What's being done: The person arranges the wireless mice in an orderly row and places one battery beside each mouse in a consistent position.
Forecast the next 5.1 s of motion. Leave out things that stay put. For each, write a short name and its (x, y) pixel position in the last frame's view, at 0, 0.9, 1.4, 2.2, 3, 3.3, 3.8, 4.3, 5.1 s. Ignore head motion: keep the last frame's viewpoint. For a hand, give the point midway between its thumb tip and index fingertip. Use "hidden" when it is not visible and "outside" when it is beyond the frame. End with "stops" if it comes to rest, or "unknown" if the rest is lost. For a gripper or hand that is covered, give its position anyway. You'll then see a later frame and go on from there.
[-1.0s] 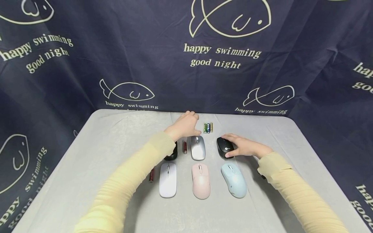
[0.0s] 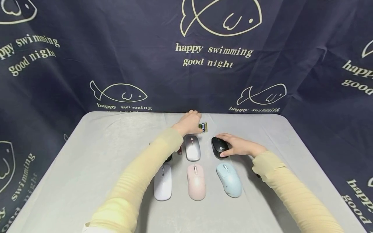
green battery: (200, 127) (199, 128) (200, 128) (198, 128) (197, 126) (195, 125) (192, 125) (190, 127) (185, 141)
left hand: (205, 124) (202, 128) (202, 128) (200, 129) (200, 125) (199, 124) (196, 124) (194, 126) (188, 142)

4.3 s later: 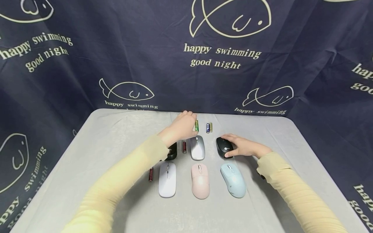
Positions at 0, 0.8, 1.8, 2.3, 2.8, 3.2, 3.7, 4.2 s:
green battery: (196, 126) (191, 140) (186, 161) (187, 172) (186, 176) stops
left hand: (200, 126) (193, 141) (188, 163) (189, 173) (189, 178) stops

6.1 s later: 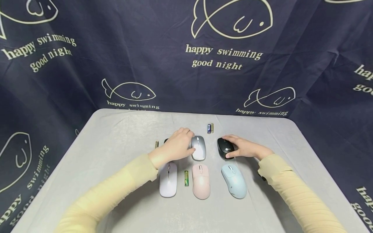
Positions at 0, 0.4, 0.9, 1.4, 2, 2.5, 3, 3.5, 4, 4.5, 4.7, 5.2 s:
left hand: (198, 143) (202, 136) (207, 129) (212, 125) (214, 124) (214, 123) (216, 124) (215, 126) (214, 129) stops

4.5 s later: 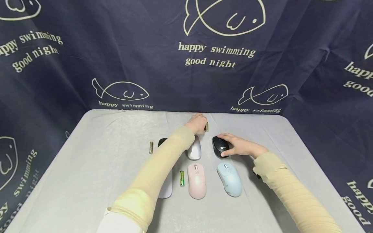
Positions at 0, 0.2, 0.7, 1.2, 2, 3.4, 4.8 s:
blue battery: hidden hidden (205, 129) (205, 129) (206, 130) (208, 140) (211, 149)
left hand: (207, 127) (207, 128) (208, 128) (208, 128) (209, 129) (212, 138) (215, 147)

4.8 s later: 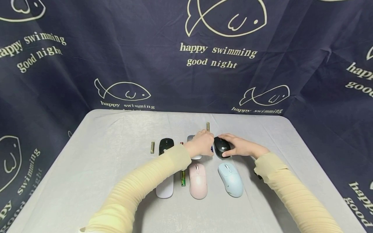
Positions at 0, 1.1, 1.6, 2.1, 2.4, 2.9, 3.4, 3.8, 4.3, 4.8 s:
left hand: (216, 148) (215, 149) (216, 149) (216, 145) (215, 143) (215, 139) (212, 134) (213, 129) (214, 126) (211, 126)

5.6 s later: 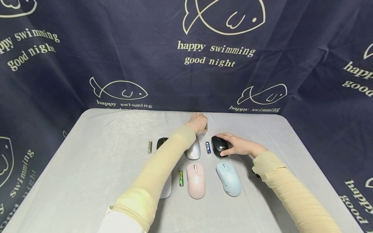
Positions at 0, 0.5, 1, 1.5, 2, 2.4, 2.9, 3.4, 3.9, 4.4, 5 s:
gold battery: (206, 127) (206, 128) (206, 128) (205, 128) (207, 126) (208, 128) (209, 133) (212, 143) (213, 156) (214, 170) (213, 182)
left hand: (209, 127) (210, 127) (208, 127) (208, 128) (210, 127) (211, 127) (212, 132) (216, 141) (217, 152) (217, 168) (216, 179)

